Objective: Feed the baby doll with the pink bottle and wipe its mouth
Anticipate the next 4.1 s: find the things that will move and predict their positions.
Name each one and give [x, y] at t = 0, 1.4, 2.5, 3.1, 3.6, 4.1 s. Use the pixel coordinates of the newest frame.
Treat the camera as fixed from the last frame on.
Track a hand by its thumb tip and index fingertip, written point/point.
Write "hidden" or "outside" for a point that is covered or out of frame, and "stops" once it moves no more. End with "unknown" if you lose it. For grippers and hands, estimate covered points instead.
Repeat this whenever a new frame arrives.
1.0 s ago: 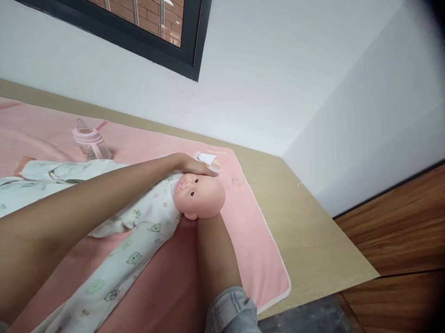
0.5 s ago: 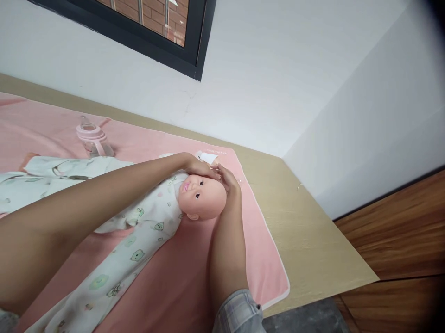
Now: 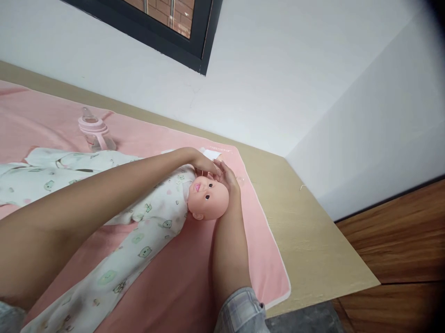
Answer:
baby doll in white pajamas: [132, 199] [111, 184] stops
white wipe: [210, 154] [194, 173] [185, 186] [189, 191] [189, 189] [191, 184]
left hand: [219, 177]/[220, 180] [183, 178]/[192, 172] [190, 183]/[183, 184] [185, 189]/[178, 188] [186, 187]/[181, 189] [186, 182]/[181, 187]
right hand: [220, 161]/[214, 160] [201, 166]/[208, 157] [218, 160]/[220, 154] [217, 169]/[218, 166] stops

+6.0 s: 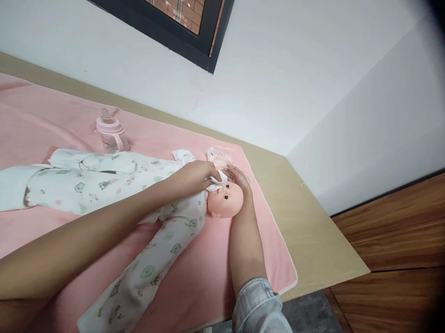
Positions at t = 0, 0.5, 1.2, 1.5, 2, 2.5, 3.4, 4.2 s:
white wipe: [217, 180] [212, 181] [214, 183] [212, 181] [214, 177] [216, 177] [218, 179] [199, 153]
left hand: [212, 181]/[219, 185] [206, 183]/[215, 186] [212, 190]/[215, 191] [210, 186]/[214, 187] [212, 182]/[216, 182] [212, 179]/[219, 183] [216, 180]/[219, 185] [197, 154]/[202, 150]
right hand: [229, 167]/[229, 166] [228, 167]/[229, 167] [229, 167]/[228, 167] [228, 166]/[229, 167] [228, 167]/[228, 167] [229, 167]/[228, 167] [227, 167]/[227, 167] [210, 158]/[203, 163]

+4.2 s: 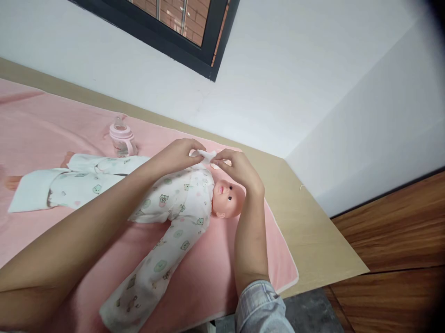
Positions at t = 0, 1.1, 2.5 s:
pink baby bottle: [123, 139] [123, 139] [128, 126]
white wipe: [207, 157] [223, 158] [225, 160]
left hand: [203, 158]/[207, 154] [103, 126]/[95, 105] [139, 133]/[130, 114]
right hand: [215, 161]/[209, 166] [230, 161]/[228, 155] unknown

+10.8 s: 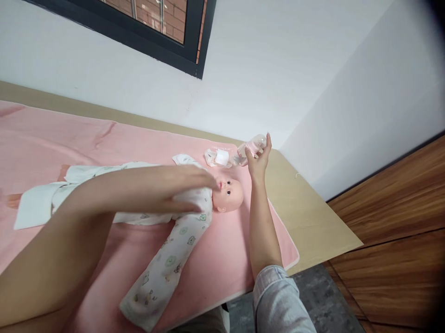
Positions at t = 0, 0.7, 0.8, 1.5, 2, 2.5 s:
pink baby bottle: [244, 154] [190, 153] [190, 154] [118, 140] [114, 146] [113, 147]
clear bottle cap: [259, 143] [206, 141] [210, 140] [248, 166] [245, 174] [244, 175]
right hand: [248, 148]/[269, 133] [200, 152]/[214, 126] [207, 149]/[220, 126] [243, 168]/[252, 160] [242, 175]/[251, 169] [248, 169]/[251, 168]

